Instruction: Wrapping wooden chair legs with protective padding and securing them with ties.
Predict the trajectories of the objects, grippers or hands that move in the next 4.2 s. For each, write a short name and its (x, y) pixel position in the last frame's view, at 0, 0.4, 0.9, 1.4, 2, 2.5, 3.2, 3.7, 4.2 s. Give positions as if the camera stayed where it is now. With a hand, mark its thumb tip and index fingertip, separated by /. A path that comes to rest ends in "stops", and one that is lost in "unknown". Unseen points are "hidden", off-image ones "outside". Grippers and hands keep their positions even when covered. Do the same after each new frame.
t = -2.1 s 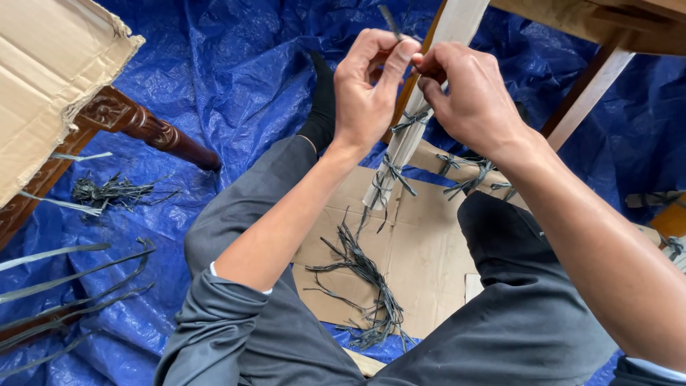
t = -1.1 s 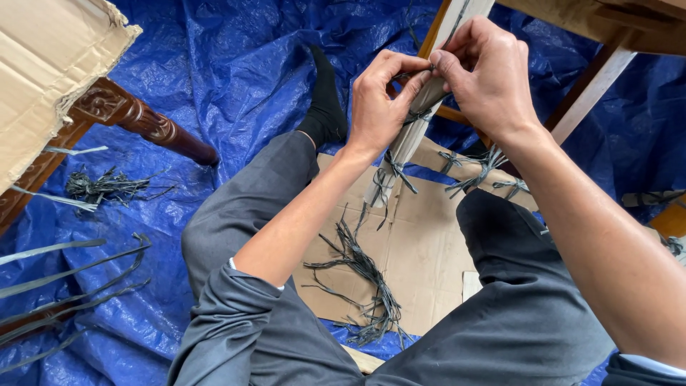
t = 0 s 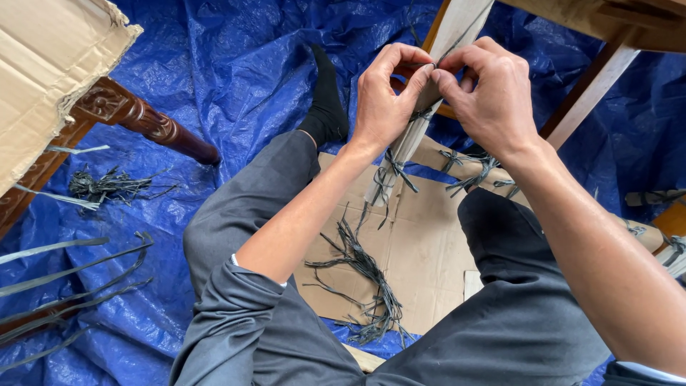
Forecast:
dark gray plastic tie strip: hidden hidden hidden hidden hidden hidden hidden (375, 245) (385, 264)
bundle of dark gray tie strips: (371, 271) (371, 271) (371, 271) (371, 271) (371, 271) (371, 271) (371, 271) (371, 271) (370, 290)
left hand: (431, 67)/(427, 63) (413, 77)/(403, 65) (432, 84)/(425, 76) (428, 85)/(420, 77) (326, 150)/(324, 145) (336, 238)/(338, 234) (377, 236)/(378, 214) (373, 237)/(379, 229) (394, 273)/(403, 264)
right hand: (438, 72)/(444, 66) (444, 68)/(443, 68) (446, 66)/(443, 68) (433, 52)/(435, 52) (474, 189)/(481, 185) (429, 256)/(434, 244) (434, 260)/(439, 248) (419, 268)/(425, 251) (366, 271)/(371, 272)

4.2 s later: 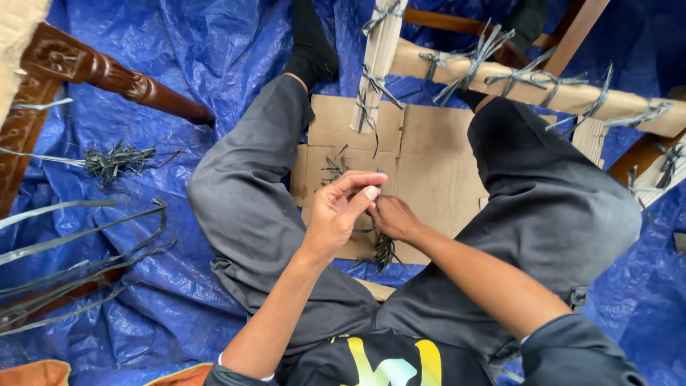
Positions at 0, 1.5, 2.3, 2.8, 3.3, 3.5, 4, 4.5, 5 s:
dark gray plastic tie strip: (377, 193) (524, 19) outside outside outside outside outside outside outside
bundle of dark gray tie strips: (377, 227) (389, 204) stops
left hand: (373, 192)/(382, 183) outside outside outside outside outside outside outside outside
right hand: (365, 206)/(372, 208) (533, 50)/(505, 72) outside outside outside outside outside outside outside

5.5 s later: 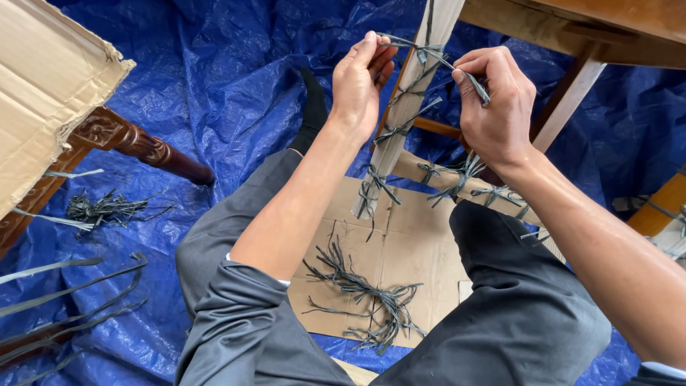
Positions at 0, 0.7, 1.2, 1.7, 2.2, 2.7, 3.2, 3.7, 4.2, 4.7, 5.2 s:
dark gray plastic tie strip: (428, 50) (425, 51) (430, 53) (406, 37) (424, 38) (427, 43) (423, 43) (418, 47) (422, 48) (423, 87) (423, 87)
left hand: (371, 37)/(384, 41) (351, 20)/(356, 23) (358, 30)/(363, 32) (394, 46)/(392, 42) (421, 41)/(416, 25) (419, 51)/(419, 40) (416, 45)/(414, 40) (405, 65)/(394, 59) (417, 67)/(412, 62) (359, 140)/(352, 124) (338, 264)/(337, 258)
right hand: (458, 72)/(467, 78) (462, 61)/(470, 72) (447, 59)/(450, 54) (420, 43)/(423, 41) (427, 41)/(429, 39) (435, 23)/(433, 24) (426, 57)/(431, 44) (428, 49)/(429, 50) (417, 39)/(425, 41) (496, 90)/(514, 82) (473, 259)/(485, 264)

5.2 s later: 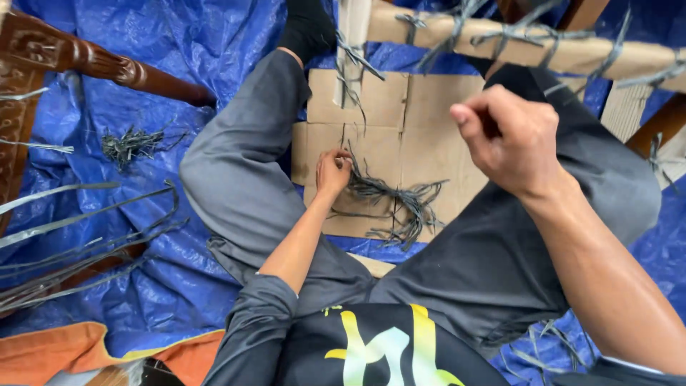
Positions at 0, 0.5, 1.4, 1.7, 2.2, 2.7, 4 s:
dark gray plastic tie strip: hidden hidden (380, 175) (406, 193) (329, 197) (310, 183) (453, 50)
bundle of dark gray tie strips: (391, 193) (391, 193) (391, 193) (383, 181) (389, 166) (390, 161) (425, 182)
left hand: (347, 164)/(345, 158) (345, 156)/(343, 143) (358, 171)/(363, 158) (380, 214)/(387, 208) (262, 197)/(263, 187) (176, 155)/(152, 128) (452, 75)/(464, 85)
right hand: (449, 117)/(465, 121) (454, 121)/(470, 124) (419, 189)/(411, 161) (406, 212)/(401, 172) (395, 190)/(406, 188) (397, 180)/(405, 182) (434, 138)/(421, 114)

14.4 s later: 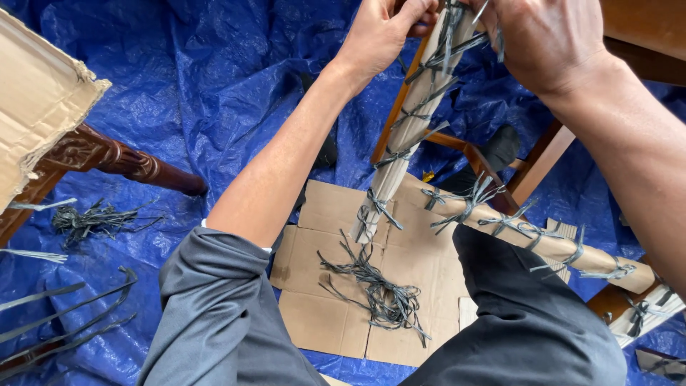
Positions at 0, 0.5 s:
left hand: outside/(440, 8) (441, 7)/(446, 2)

